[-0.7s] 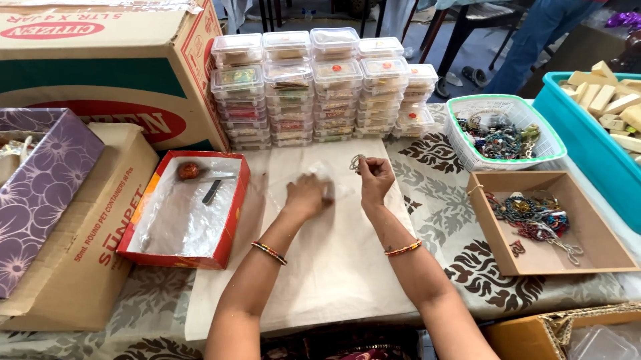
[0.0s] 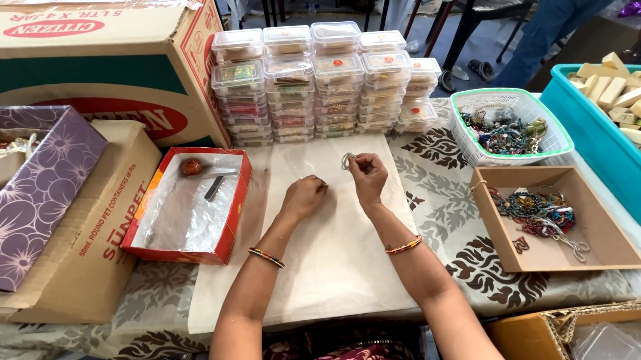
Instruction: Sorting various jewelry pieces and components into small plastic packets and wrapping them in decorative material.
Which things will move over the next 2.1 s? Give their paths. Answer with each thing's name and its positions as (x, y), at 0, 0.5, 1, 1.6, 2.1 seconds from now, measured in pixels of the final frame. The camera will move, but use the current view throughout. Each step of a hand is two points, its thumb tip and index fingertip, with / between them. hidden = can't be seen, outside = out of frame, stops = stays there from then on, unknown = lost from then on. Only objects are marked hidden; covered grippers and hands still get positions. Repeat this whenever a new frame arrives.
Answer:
small coiled silver jewelry piece: (347, 161) (331, 173) (322, 193) (334, 180) (322, 189)
small clear plastic packet: (322, 178) (306, 179) (306, 184) (318, 183) (312, 184)
left hand: (324, 188)/(323, 188) (309, 183)/(306, 174) (298, 177)/(299, 176) (311, 194)/(322, 171) (310, 181)/(318, 166)
right hand: (350, 159)/(357, 160) (333, 174)/(340, 174) (321, 196)/(318, 189) (325, 183)/(332, 179) (319, 192)/(323, 189)

